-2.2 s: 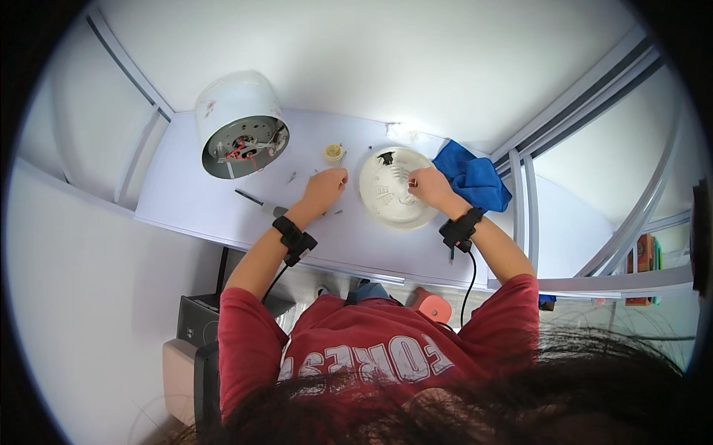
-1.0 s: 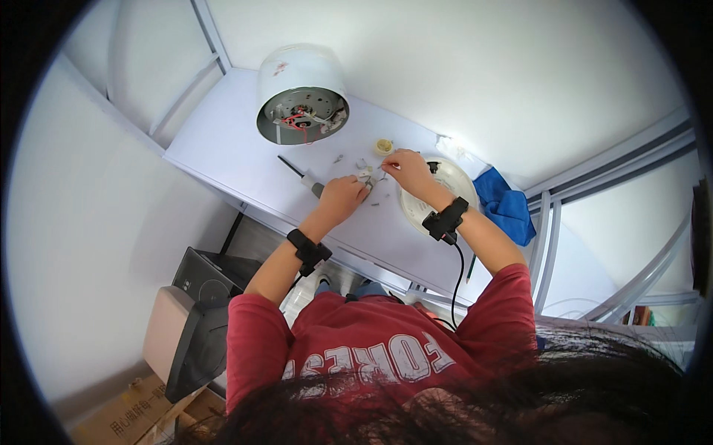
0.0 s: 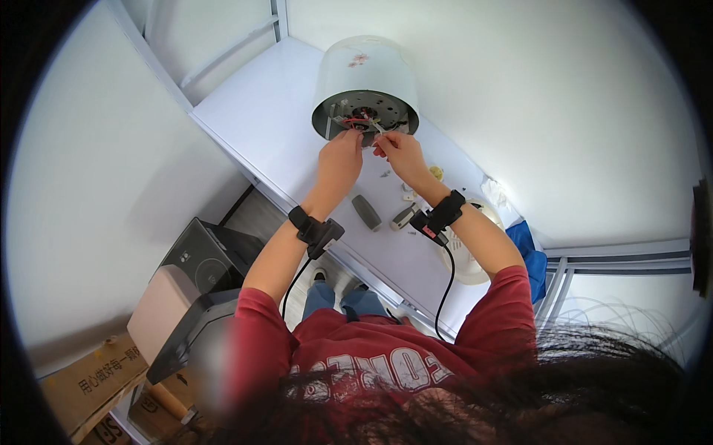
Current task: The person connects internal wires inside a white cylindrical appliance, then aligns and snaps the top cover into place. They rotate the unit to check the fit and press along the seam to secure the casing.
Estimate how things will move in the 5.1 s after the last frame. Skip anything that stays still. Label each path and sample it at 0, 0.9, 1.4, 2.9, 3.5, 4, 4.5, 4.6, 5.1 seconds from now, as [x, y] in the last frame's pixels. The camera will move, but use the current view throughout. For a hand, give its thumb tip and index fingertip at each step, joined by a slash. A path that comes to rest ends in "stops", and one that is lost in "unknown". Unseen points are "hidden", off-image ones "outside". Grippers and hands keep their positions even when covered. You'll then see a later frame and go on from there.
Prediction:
short white wire: [375, 127] [381, 140] [383, 141] [369, 150] [367, 136] [372, 137] [377, 129] stops
left hand: [359, 137]/[356, 139] [369, 145]/[366, 144] [372, 145]/[373, 139] [360, 162]/[359, 159] [367, 154]/[362, 151] [372, 151]/[368, 149] [357, 148]/[359, 137] stops
right hand: [378, 138]/[374, 145] [393, 129]/[388, 135] [399, 131]/[393, 134] [373, 138]/[372, 142] [368, 130]/[372, 129] [369, 128]/[375, 130] [377, 132]/[385, 128] [375, 129]/[384, 126] [375, 127]/[378, 129]

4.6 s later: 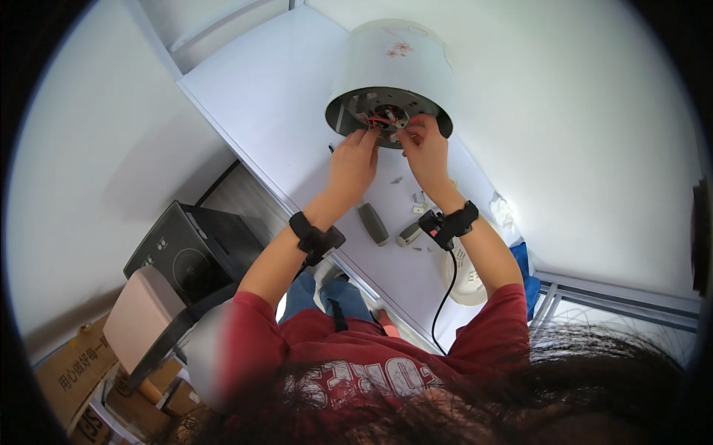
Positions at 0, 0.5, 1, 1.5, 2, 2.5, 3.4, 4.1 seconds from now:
left hand: [373, 148]/[378, 133] [372, 152]/[377, 135] [375, 150]/[379, 132] [379, 153]/[385, 134] [378, 158]/[385, 138] [363, 146]/[365, 120] [357, 152]/[367, 120] [358, 140]/[361, 95]
right hand: [399, 129]/[408, 127] [399, 127]/[401, 129] [403, 125]/[412, 127] [408, 131]/[416, 131] [395, 142]/[393, 136] [393, 144]/[391, 141] [396, 140]/[389, 124] [387, 138]/[386, 124]

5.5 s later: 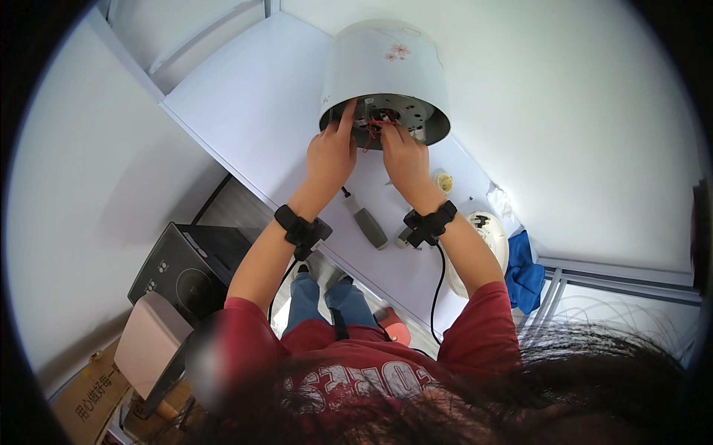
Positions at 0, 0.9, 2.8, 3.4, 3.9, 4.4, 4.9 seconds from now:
short white wire: hidden hidden [388, 171] [398, 137] [377, 131] [372, 132] [371, 135]
left hand: [349, 140]/[349, 96] [365, 141]/[362, 137] [376, 160]/[373, 161] [369, 142]/[370, 135] [362, 149]/[362, 124] [367, 151]/[373, 128] [367, 153]/[378, 114]
right hand: [385, 133]/[384, 127] [383, 156]/[382, 149] [399, 177]/[402, 172] [397, 151]/[400, 142] [388, 135]/[390, 129] [391, 142]/[388, 135] [387, 145]/[382, 130]

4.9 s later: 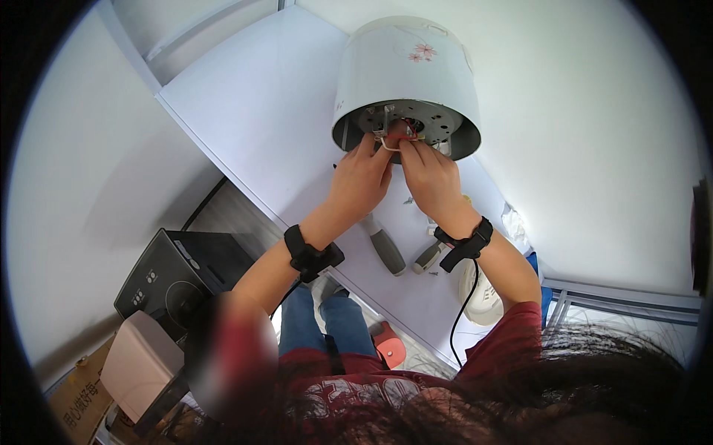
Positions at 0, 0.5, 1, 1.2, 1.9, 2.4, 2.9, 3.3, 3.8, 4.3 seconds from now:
short white wire: [390, 148] [385, 151] [389, 154] [389, 156] [390, 165] [392, 163] [388, 166] [389, 164] [402, 161] [414, 159]
left hand: [383, 167]/[400, 124] [378, 163]/[391, 119] [379, 162]/[403, 124] [381, 162]/[405, 123] [371, 159]/[385, 115] stops
right hand: [408, 160]/[404, 143] [406, 163]/[402, 145] [410, 161]/[405, 141] [410, 165]/[404, 144] [412, 166]/[404, 144] [413, 166]/[404, 141] [411, 168]/[402, 144] [407, 165]/[402, 141] [407, 166]/[400, 147] [408, 166]/[404, 161]

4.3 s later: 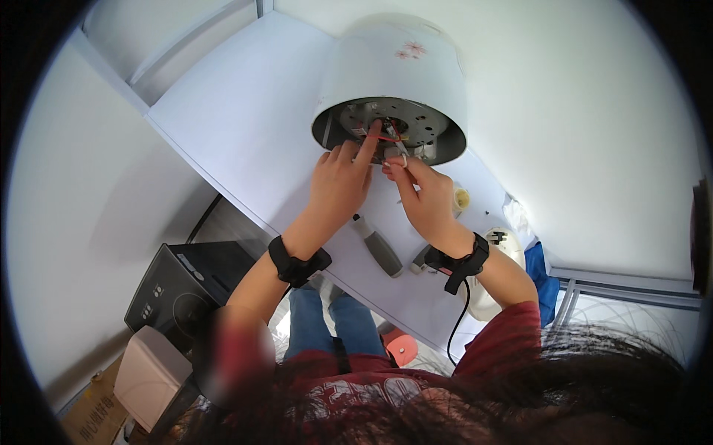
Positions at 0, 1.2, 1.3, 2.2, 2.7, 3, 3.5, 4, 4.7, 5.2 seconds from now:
short white wire: [401, 158] [393, 154] [394, 154] [407, 156] [405, 162] [396, 165] [379, 169] [385, 167] stops
left hand: [364, 167]/[372, 123] [381, 178]/[387, 164] [382, 177]/[386, 167] [395, 171]/[399, 160] [392, 180]/[399, 171] [384, 174]/[385, 168] [365, 173]/[368, 164] [374, 175]/[375, 162] [365, 147]/[376, 130] [366, 142]/[371, 133]
right hand: [395, 166]/[391, 160] [397, 163]/[395, 174] [397, 162]/[395, 176] [416, 150]/[412, 175] [412, 154]/[413, 176] [406, 153]/[406, 174] [390, 156]/[389, 175] [396, 153]/[395, 173] [400, 153]/[406, 166] [393, 158]/[404, 164]

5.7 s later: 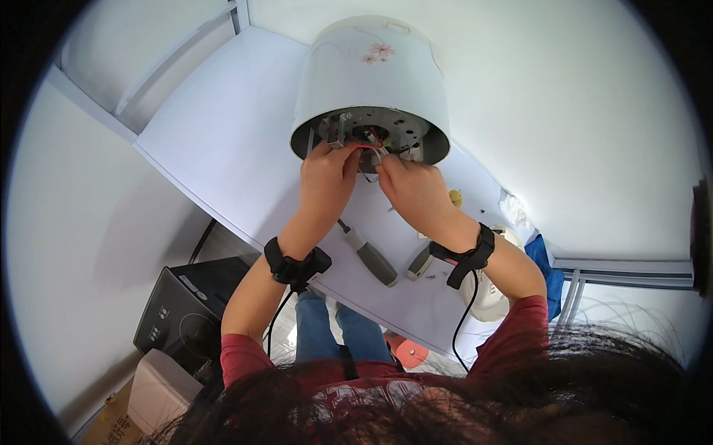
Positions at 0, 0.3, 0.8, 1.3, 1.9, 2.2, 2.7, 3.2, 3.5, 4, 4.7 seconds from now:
short white wire: [377, 159] [371, 159] [367, 166] [361, 173] [377, 179] [376, 181] [380, 173] [377, 171] [379, 168] [380, 161] [379, 157]
left hand: [354, 153]/[356, 144] [352, 152]/[354, 144] [348, 153]/[352, 145] [343, 153]/[347, 145] [349, 158]/[348, 149] [346, 162]/[353, 147] [365, 171]/[370, 162] [369, 184]/[374, 167] [373, 180]/[375, 170] [370, 174]/[370, 171] [366, 167]/[369, 171]
right hand: [379, 170]/[390, 173] [372, 173]/[384, 176] [367, 184]/[381, 187] [358, 194]/[371, 196] [391, 170]/[392, 188] [387, 174]/[390, 191] [380, 181]/[384, 197] [381, 178]/[381, 193] [387, 169]/[389, 178] [390, 159]/[389, 158] [390, 159]/[387, 149]

